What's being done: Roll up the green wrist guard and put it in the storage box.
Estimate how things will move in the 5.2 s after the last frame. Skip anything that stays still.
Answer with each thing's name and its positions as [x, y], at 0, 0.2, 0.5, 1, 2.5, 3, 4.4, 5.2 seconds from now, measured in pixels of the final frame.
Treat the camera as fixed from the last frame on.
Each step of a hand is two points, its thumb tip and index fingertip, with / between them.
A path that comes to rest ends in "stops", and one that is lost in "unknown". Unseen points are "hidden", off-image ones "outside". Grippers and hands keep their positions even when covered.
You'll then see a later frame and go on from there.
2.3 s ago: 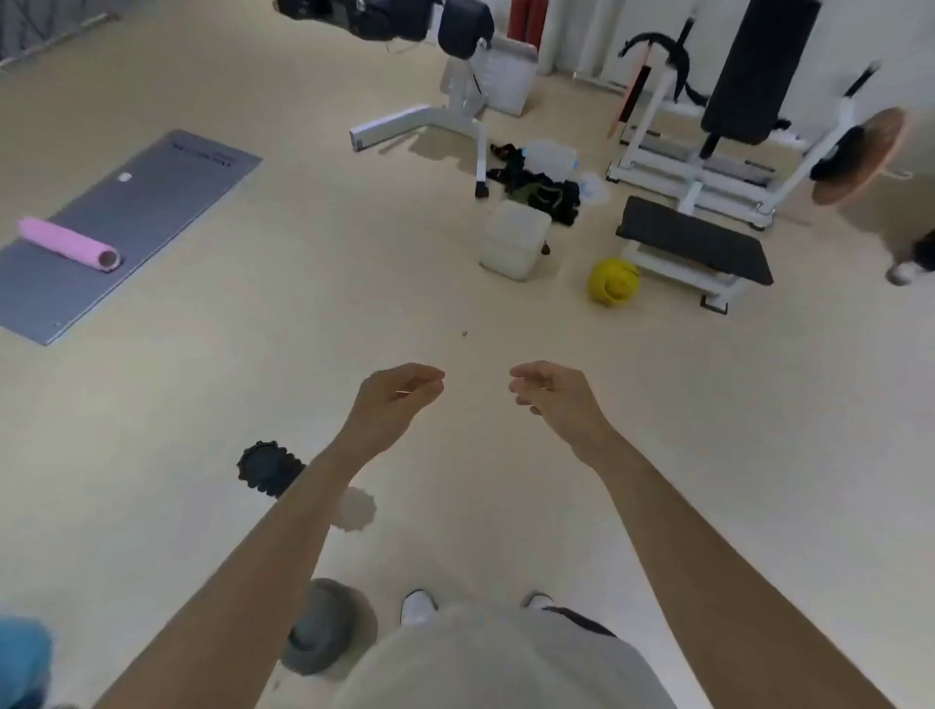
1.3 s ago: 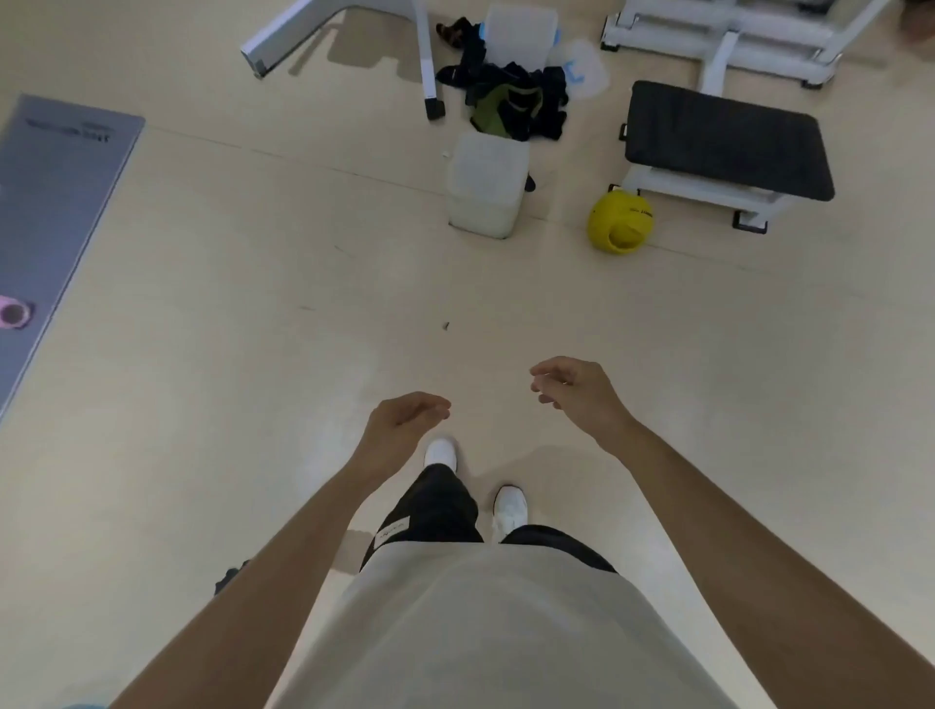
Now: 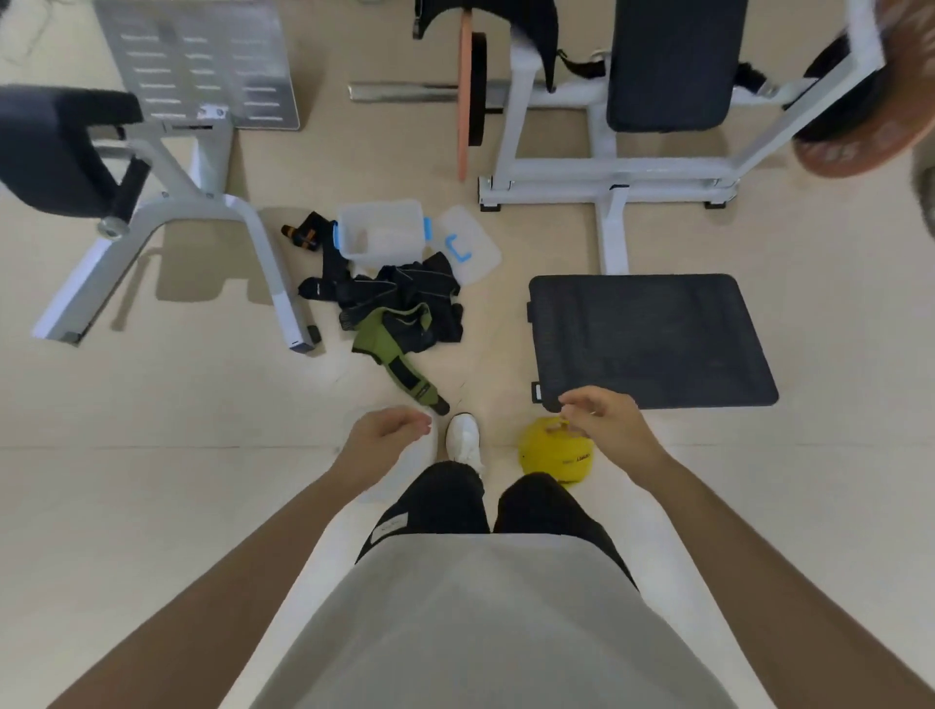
green wrist guard: [392, 323] [392, 323] [392, 323] [392, 323] [362, 239] [340, 224] [342, 286] [355, 297]
left hand: [422, 425]/[432, 427] [447, 289]/[456, 292] [412, 183]/[422, 185] [315, 144]/[326, 147] [349, 227]/[345, 230] [317, 204]/[315, 209] [321, 259]/[316, 254] [348, 291]/[345, 286]
right hand: [568, 412]/[559, 404] [569, 326]/[559, 318] [517, 203]/[510, 201] [409, 163]/[406, 165] [401, 265]/[404, 261] [408, 238]/[401, 225] [378, 327]/[380, 313] [417, 381]/[418, 366]

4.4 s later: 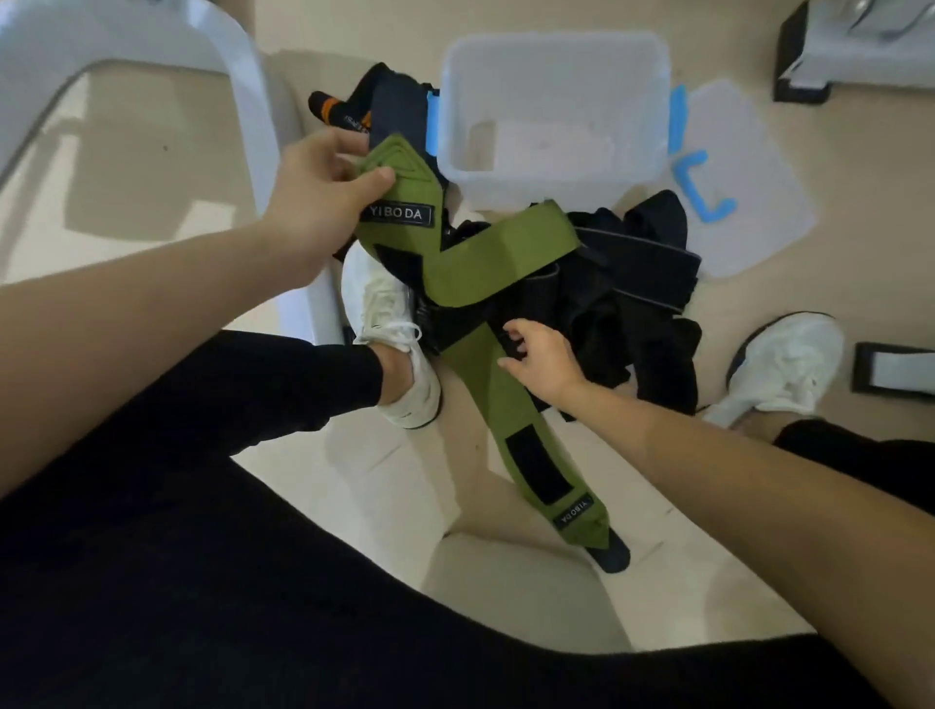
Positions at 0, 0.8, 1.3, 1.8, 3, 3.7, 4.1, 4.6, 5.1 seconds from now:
green wrist guard: [438, 263] [473, 309] [499, 317] [542, 308] outside outside outside outside hidden
green wrist guard: [523, 436] [523, 436] [529, 442] [592, 426] outside outside outside outside outside
left hand: [388, 172]/[374, 153] [457, 282]/[451, 266] [502, 283]/[501, 270] [566, 252]/[572, 198] outside outside unknown
right hand: [500, 363]/[507, 328] [571, 503]/[571, 458] [568, 474]/[565, 459] [629, 436]/[594, 341] outside outside outside outside outside

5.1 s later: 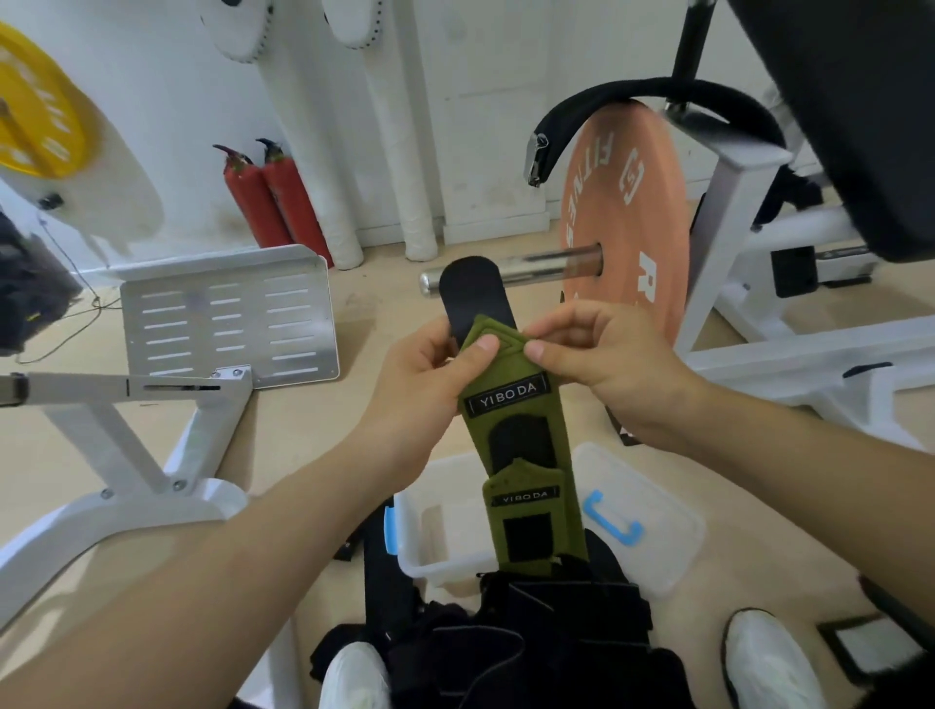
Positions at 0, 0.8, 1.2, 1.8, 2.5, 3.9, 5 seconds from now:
green wrist guard: [508, 402] [514, 421] [514, 393] [532, 379] [530, 338] [510, 339] [521, 330]
green wrist guard: [526, 515] [536, 519] [524, 506] [535, 512] [517, 457] [502, 444] [535, 419]
left hand: [488, 342]/[496, 330] [488, 353]/[496, 351] [481, 356]/[508, 357] [494, 361]/[495, 353] [502, 360]/[503, 324] [501, 353]/[497, 298] [496, 348]/[496, 319]
right hand: [530, 351]/[527, 340] [525, 377]/[521, 339] [513, 399]/[500, 349] [527, 383]/[528, 324] [537, 359]/[529, 332] [524, 389]/[529, 281] [535, 346]/[559, 288]

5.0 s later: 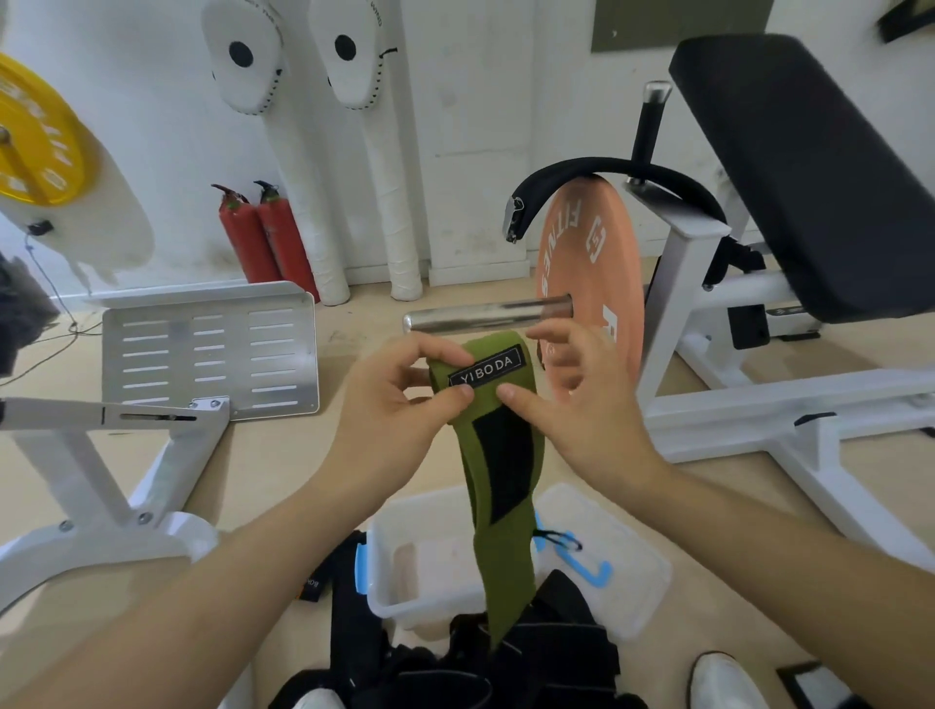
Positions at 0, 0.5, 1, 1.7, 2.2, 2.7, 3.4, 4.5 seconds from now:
green wrist guard: [489, 373] [505, 364] [484, 410] [487, 400] [488, 431] [483, 417] [488, 416] [496, 423]
green wrist guard: [500, 453] [475, 431] [479, 478] [482, 467] [486, 485] [483, 470] [483, 461] [492, 461]
left hand: [467, 388]/[467, 363] [476, 376]/[499, 344] [479, 389]/[480, 370] [486, 405]/[479, 352] [485, 383]/[490, 383] [481, 419]/[464, 347] [480, 385]/[483, 350] [490, 399]/[479, 353]
right hand: [502, 388]/[523, 337] [509, 384]/[511, 328] [503, 423]/[494, 363] [504, 383]/[492, 352] [498, 432]/[497, 384] [515, 393]/[497, 339] [506, 408]/[508, 346] [508, 425]/[511, 337]

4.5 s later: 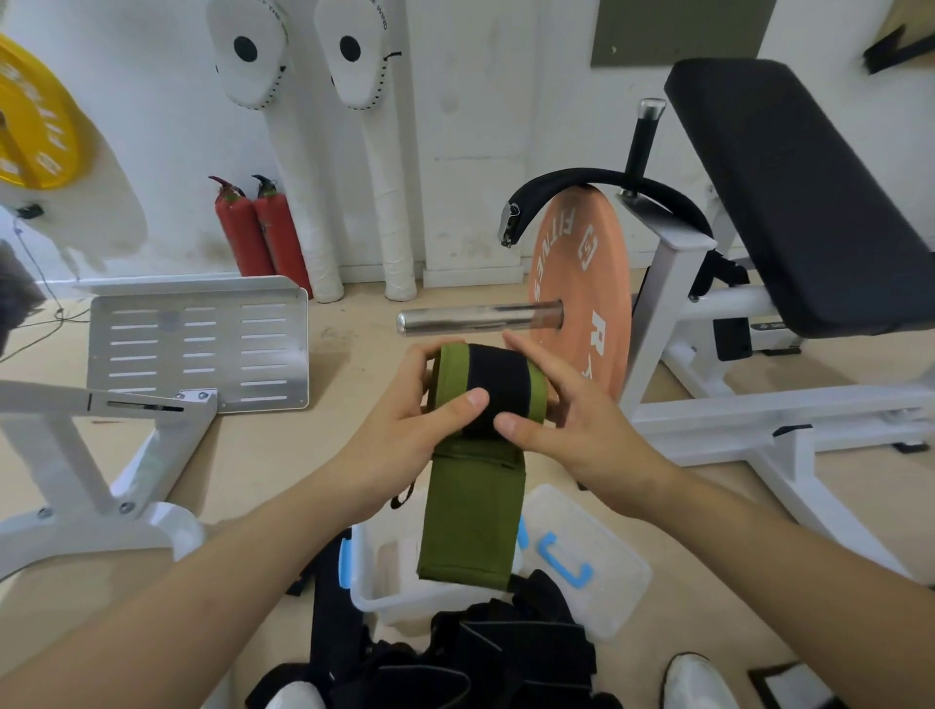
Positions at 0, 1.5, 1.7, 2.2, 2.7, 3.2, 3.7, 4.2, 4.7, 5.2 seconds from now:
green wrist guard: [485, 417] [504, 420] [506, 408] [488, 418] [474, 437] [456, 531] [435, 554] [413, 550] [405, 540] [399, 541]
green wrist guard: [479, 453] [504, 426] [506, 408] [488, 418] [474, 437] [456, 531] [435, 554] [413, 550] [405, 540] [399, 541]
left hand: [480, 393]/[471, 349] [510, 436]/[494, 362] [505, 453]/[491, 349] [469, 366]/[474, 353] [476, 439]/[453, 383] [428, 503]/[446, 488] [430, 569]/[419, 511] [408, 574]/[405, 513] [393, 532]/[392, 521] [408, 561]/[384, 531]
right hand: [496, 419]/[502, 335] [526, 369]/[514, 335] [518, 388]/[500, 370] [497, 428]/[502, 367] [488, 395]/[468, 377] [472, 587]/[441, 484] [446, 524]/[448, 472] [423, 558]/[418, 527] [419, 556]/[407, 519] [402, 538]/[404, 526]

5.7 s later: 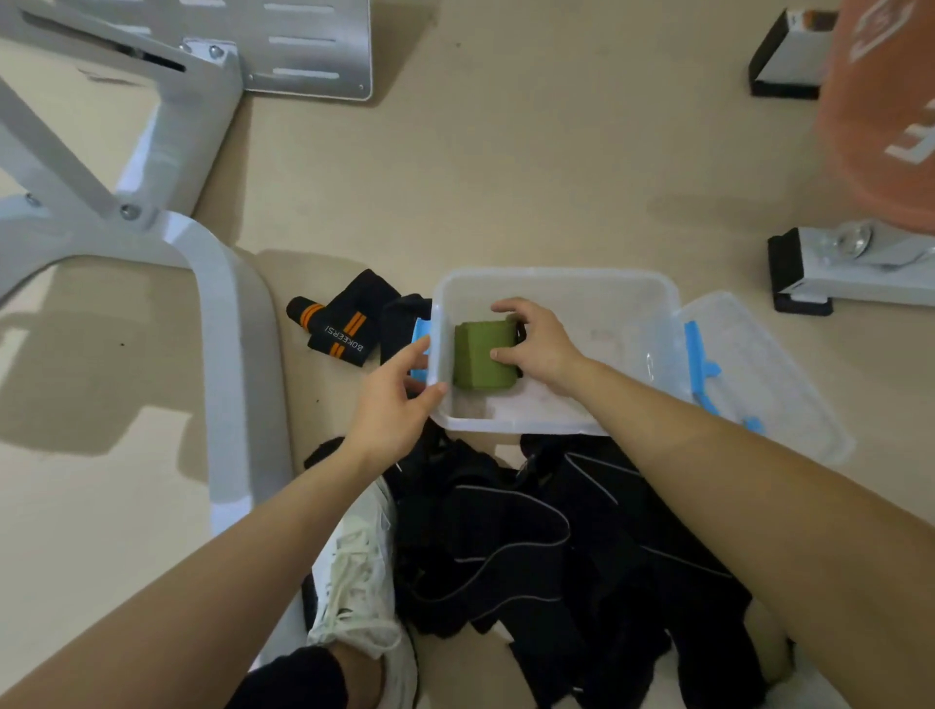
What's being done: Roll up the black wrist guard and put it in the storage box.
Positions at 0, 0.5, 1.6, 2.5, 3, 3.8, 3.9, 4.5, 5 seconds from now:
black wrist guard with grey trim: [489, 548] [489, 548] [517, 584] [542, 476] [553, 484] outside outside hidden hidden
black wrist guard with grey trim: [643, 519] [643, 519] [660, 539] [695, 553] [738, 567] outside outside outside outside
left hand: [441, 381]/[433, 331] [439, 384]/[424, 334] [543, 546]/[535, 573] [494, 529]/[476, 464] [528, 513]/[516, 476] outside outside unknown
right hand: [492, 357]/[494, 317] [493, 366]/[514, 341] [646, 592]/[631, 569] [795, 557]/[808, 563] [753, 522]/[745, 515] outside outside unknown

